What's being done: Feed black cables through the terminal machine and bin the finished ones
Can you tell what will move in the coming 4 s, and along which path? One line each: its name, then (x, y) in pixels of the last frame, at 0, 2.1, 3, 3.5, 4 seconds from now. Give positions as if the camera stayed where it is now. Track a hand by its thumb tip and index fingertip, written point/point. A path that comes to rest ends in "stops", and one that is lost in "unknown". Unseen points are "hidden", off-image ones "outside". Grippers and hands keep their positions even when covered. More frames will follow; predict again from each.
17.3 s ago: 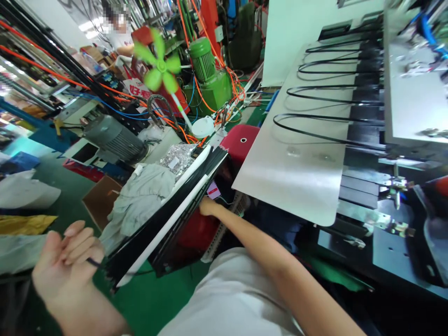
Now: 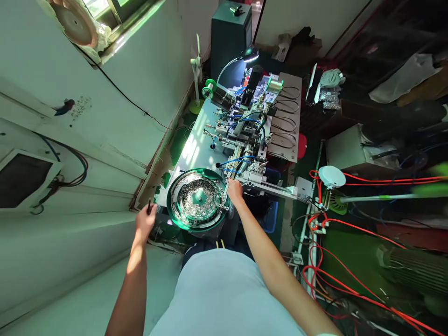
black cable: (148, 209) (217, 179) (195, 192) (190, 200) (180, 208)
left hand: (156, 207)/(156, 208) (224, 179)/(221, 178) (199, 189)/(202, 191) (195, 200)/(197, 201) (188, 206)/(189, 207)

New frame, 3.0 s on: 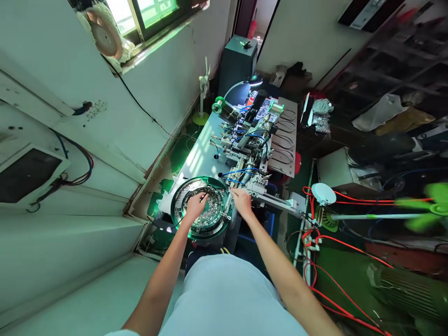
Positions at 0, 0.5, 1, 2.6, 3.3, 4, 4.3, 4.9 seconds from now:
black cable: (202, 198) (197, 206) (187, 213) (191, 215) (191, 216) (184, 218) (185, 216) (186, 220)
left hand: (208, 196)/(209, 198) (203, 205)/(203, 207) (195, 212)/(194, 213) (199, 216)/(198, 217) (198, 216)/(199, 216) (190, 217)/(191, 218) (191, 216)/(191, 216) (192, 221)/(192, 222)
right hand: (232, 193)/(231, 191) (231, 194)/(234, 191) (229, 193)/(233, 191) (233, 203)/(234, 201) (231, 196)/(234, 192) (229, 207)/(231, 206) (232, 200)/(234, 198) (228, 194)/(231, 191)

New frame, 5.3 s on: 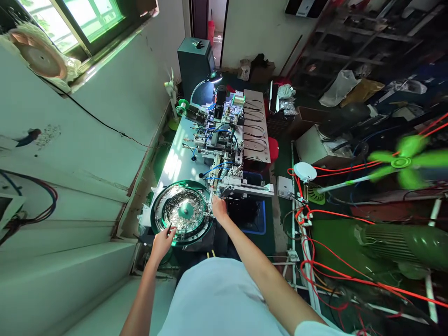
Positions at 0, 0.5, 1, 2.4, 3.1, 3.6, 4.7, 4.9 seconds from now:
black cable: (169, 231) (177, 230) (186, 234) (184, 231) (168, 238) (189, 211) hidden hidden
left hand: (175, 229)/(177, 229) (184, 229)/(184, 229) (193, 233)/(193, 233) (198, 225)/(201, 226) (181, 231)/(186, 232) (201, 209)/(200, 211) (216, 176)/(213, 175) (216, 177)/(214, 175)
right hand: (208, 204)/(211, 202) (215, 204)/(217, 201) (214, 216)/(215, 214) (215, 178)/(217, 174) unknown

